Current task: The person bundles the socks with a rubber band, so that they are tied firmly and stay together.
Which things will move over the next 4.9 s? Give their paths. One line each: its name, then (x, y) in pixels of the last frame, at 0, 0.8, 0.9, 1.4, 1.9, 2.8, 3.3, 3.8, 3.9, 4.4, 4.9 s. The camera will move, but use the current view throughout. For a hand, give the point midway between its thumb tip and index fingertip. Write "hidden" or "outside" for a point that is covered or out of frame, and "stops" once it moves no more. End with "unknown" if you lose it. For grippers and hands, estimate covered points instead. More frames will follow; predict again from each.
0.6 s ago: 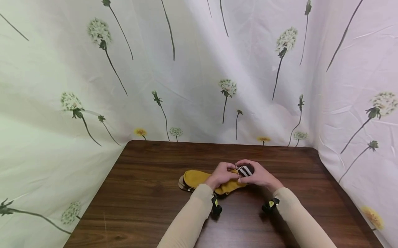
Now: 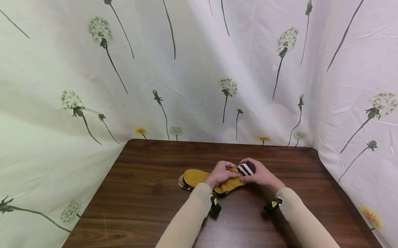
stack of socks with a yellow one on top: (223, 185) (223, 185) (223, 185) (223, 184) (217, 181) (214, 181) (216, 186) (212, 185) stops
left hand: (231, 172) (231, 170) (230, 169) (230, 167) (239, 172) (235, 167) (224, 164) (215, 163) (215, 164) (212, 166) (206, 170)
right hand: (232, 170) (240, 175) (241, 174) (242, 173) (244, 169) (241, 165) (234, 163) (225, 163) (224, 164) (220, 166) (213, 167)

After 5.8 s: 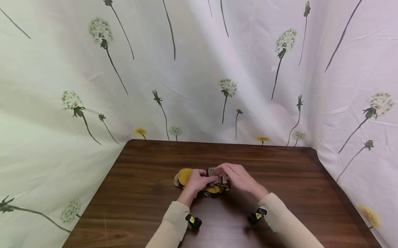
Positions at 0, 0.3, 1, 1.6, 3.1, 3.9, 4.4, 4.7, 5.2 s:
thin rubber band: hidden hidden hidden hidden (228, 169) (219, 174) stops
right hand: (211, 166) (214, 168) (215, 179) (222, 182) (216, 163) (208, 174) stops

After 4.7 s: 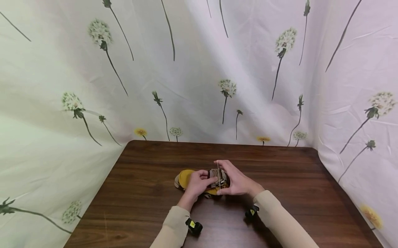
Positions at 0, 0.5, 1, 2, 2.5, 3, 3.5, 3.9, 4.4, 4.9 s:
stack of socks with a yellow one on top: (210, 189) (211, 189) (212, 189) (213, 188) (202, 182) (203, 181) (206, 180) (216, 187) (214, 182) (214, 182)
thin rubber band: (219, 176) (220, 176) (222, 175) (224, 175) (225, 174) (228, 175) (231, 175) (233, 175) stops
left hand: (207, 177) (209, 175) (209, 169) (215, 170) (220, 174) (223, 177) (221, 178) (217, 177) (199, 171) (196, 173)
right hand: (207, 177) (209, 177) (211, 175) (213, 175) (214, 175) (217, 175) (220, 175) (223, 175) (225, 175) (227, 175)

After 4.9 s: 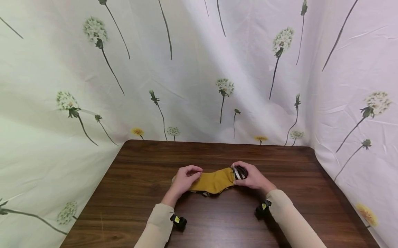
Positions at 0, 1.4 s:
left hand: (194, 172) (178, 176)
right hand: (224, 175) (234, 174)

